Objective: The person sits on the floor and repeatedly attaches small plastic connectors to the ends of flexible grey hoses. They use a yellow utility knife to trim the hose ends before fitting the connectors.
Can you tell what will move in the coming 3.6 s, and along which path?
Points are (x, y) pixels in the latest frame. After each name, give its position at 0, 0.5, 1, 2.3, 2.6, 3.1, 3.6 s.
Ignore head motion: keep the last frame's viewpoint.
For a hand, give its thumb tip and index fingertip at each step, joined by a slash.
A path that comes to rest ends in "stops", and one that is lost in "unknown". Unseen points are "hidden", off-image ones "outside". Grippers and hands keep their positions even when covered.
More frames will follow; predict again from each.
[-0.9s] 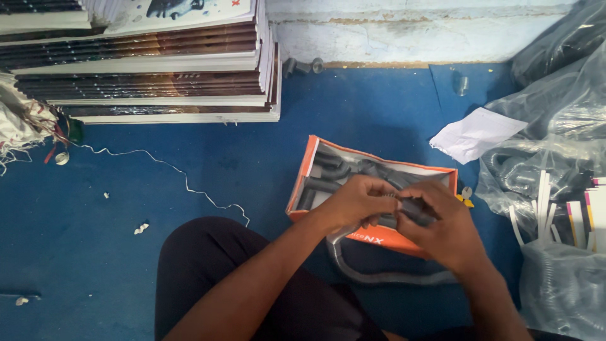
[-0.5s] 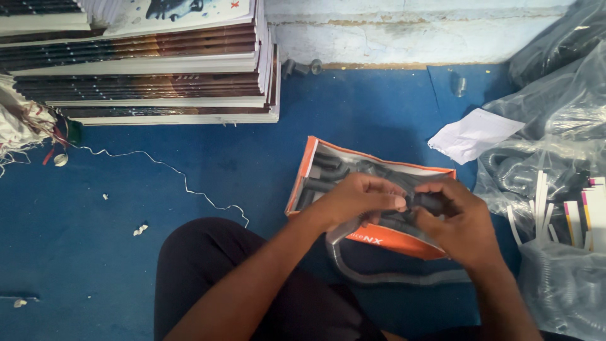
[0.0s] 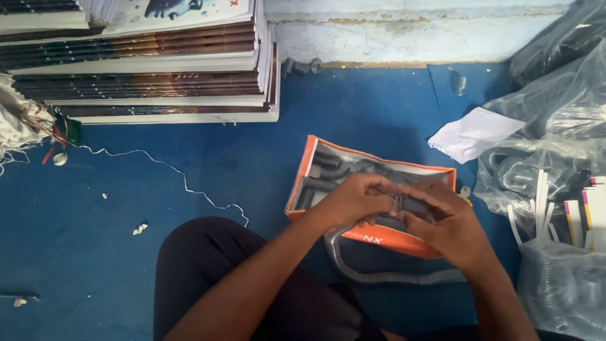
dark grey plastic connector: (416, 206) (416, 209) (427, 201) (426, 201) (421, 205) (417, 210) (425, 205)
left hand: (394, 207)/(398, 195) (400, 207)/(399, 200) (395, 201)/(401, 189) (397, 201)/(406, 186) (397, 207)/(406, 191) (401, 208)/(408, 193) (393, 204)/(402, 191)
right hand: (403, 220)/(400, 188) (400, 217)/(403, 194) (415, 209)/(417, 189) (419, 209)/(418, 190) (407, 218)/(404, 191) (400, 219)/(403, 196) (410, 214)/(413, 193)

